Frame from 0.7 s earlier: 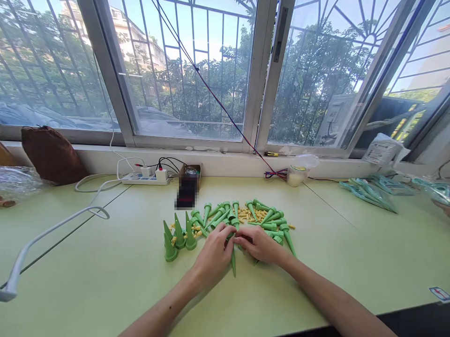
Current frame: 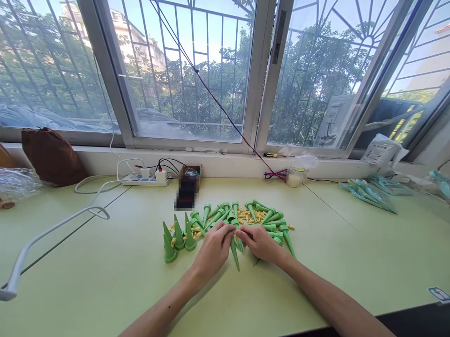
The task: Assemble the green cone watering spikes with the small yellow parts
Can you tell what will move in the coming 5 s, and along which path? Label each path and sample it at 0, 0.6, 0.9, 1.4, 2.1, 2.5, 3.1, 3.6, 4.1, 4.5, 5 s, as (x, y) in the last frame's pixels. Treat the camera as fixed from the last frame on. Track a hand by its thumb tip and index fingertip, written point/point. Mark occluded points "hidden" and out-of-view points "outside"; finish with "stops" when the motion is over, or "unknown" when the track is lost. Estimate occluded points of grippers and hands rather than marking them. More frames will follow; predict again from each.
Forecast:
left hand: (232, 231)/(239, 232) (231, 232)/(239, 233) (232, 232)/(240, 233) (231, 233)/(240, 233) (233, 237)/(239, 233) (238, 240)/(240, 240) (236, 239)/(239, 236) stops

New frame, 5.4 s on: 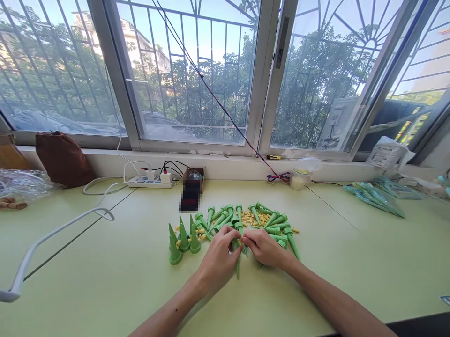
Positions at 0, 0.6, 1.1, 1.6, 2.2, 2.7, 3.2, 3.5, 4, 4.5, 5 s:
green cone watering spike: (236, 255) (236, 254) (242, 246) (238, 244) (238, 244) (236, 243) (237, 245) (238, 246) (238, 246) (236, 246) (234, 245)
small yellow valve part: (240, 242) (240, 242) (244, 233) (244, 236) (246, 240) (242, 239) (242, 240) hidden hidden hidden hidden
left hand: (239, 245)/(243, 244) (239, 245)/(243, 243) (237, 234)/(248, 234) (244, 243)/(249, 237) (244, 241)/(249, 243) (242, 241)/(244, 248) (241, 243)/(244, 252) (240, 245)/(249, 245) (241, 247)/(242, 255) (241, 244)/(245, 246) (237, 244)/(243, 246)
right hand: (243, 238)/(252, 248) (243, 237)/(253, 247) (246, 227)/(251, 242) (245, 229)/(252, 244) (244, 230)/(250, 245) (242, 232)/(254, 245) (241, 236)/(251, 248) (242, 234)/(252, 246) (242, 235)/(252, 247) (243, 234)/(253, 246) (241, 241)/(249, 250)

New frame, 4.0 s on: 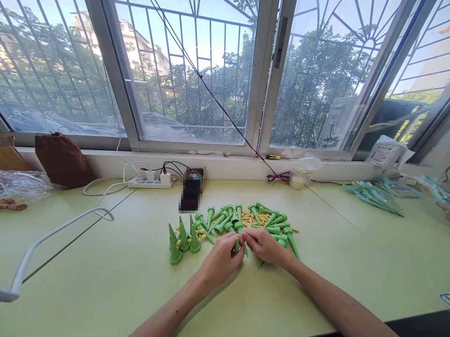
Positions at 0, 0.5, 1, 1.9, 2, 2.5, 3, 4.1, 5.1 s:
green cone watering spike: (238, 246) (236, 245) (234, 245) (239, 249) (241, 250) (245, 258) (247, 260) (245, 252) (244, 247)
left hand: (240, 246)/(242, 254) (241, 244)/(245, 246) (237, 243)/(243, 246) (243, 249)/(242, 257) (245, 251)/(242, 261) (251, 255)/(246, 266) (253, 256)/(248, 268) (255, 257)/(255, 263) (247, 255)/(250, 250)
right hand: (242, 234)/(252, 247) (242, 234)/(252, 246) (241, 241)/(248, 250) (243, 242)/(249, 251) (244, 242)/(249, 252) (244, 244)/(246, 251) (244, 244)/(241, 251) (242, 240)/(252, 250) (247, 229)/(253, 241)

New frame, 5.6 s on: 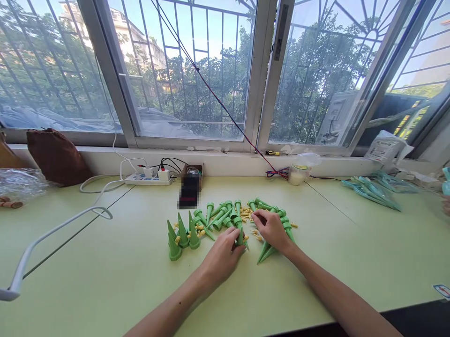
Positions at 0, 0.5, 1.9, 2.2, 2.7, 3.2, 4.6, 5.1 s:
green cone watering spike: (240, 240) (237, 238) (178, 245) (181, 248) stops
small yellow valve part: (246, 239) (243, 238) (190, 247) stops
left hand: (243, 245)/(244, 244) (244, 237)/(242, 225) (190, 243)/(184, 241) (190, 247)/(181, 239) (182, 263)/(175, 272) (207, 259)/(204, 263) (231, 250)/(236, 250) (235, 254)/(241, 254)
right hand: (253, 215)/(252, 223) (247, 218)/(247, 227) (244, 219)/(244, 229) (244, 220)/(246, 230) (244, 221)/(244, 229) (244, 220)/(245, 230) (250, 222)/(245, 217) (250, 224)/(244, 219)

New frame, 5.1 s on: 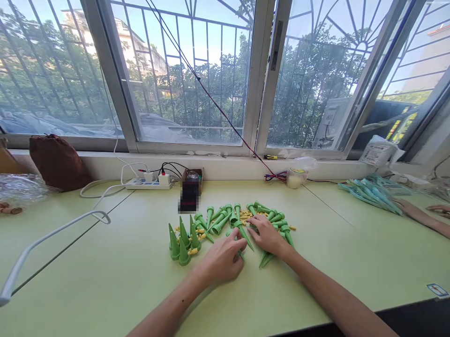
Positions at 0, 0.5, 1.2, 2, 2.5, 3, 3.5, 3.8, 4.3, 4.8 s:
green cone watering spike: (231, 233) (231, 233) (232, 232) (233, 232) (233, 231) (234, 232) (233, 232) (229, 225) stops
small yellow valve part: hidden hidden hidden hidden hidden hidden hidden (246, 218) (241, 228) (239, 232)
left hand: (235, 257)/(241, 257) (239, 229)/(239, 238) (239, 231)/(238, 239) (240, 232)/(238, 238) (237, 235)/(237, 238) (239, 236)/(233, 243) (240, 234)/(233, 243) (237, 223)/(231, 234) (234, 219)/(232, 230) (237, 223)/(232, 233)
right hand: (249, 228)/(244, 223) (249, 228)/(244, 223) (247, 230)/(241, 228) (250, 231)/(248, 233) (250, 231)/(246, 230) (250, 230)/(248, 233) (251, 226)/(248, 228) (250, 220)/(247, 223) (243, 229)/(240, 232) (240, 233)/(237, 237)

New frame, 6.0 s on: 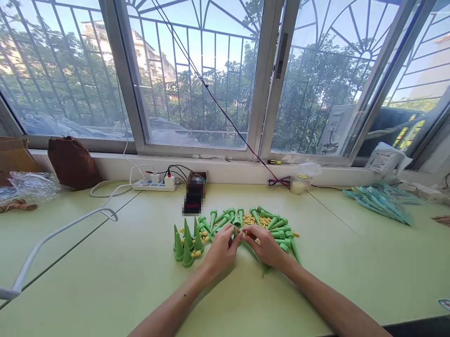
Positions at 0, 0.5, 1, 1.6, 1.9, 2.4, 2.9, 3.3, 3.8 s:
right hand: (245, 236)/(241, 236) (243, 236)/(242, 236) (243, 237)/(239, 235) (244, 237)/(248, 246) (246, 235)/(253, 246) (247, 231)/(254, 246) (246, 232)/(253, 248) (247, 230)/(254, 248) (246, 231)/(255, 244)

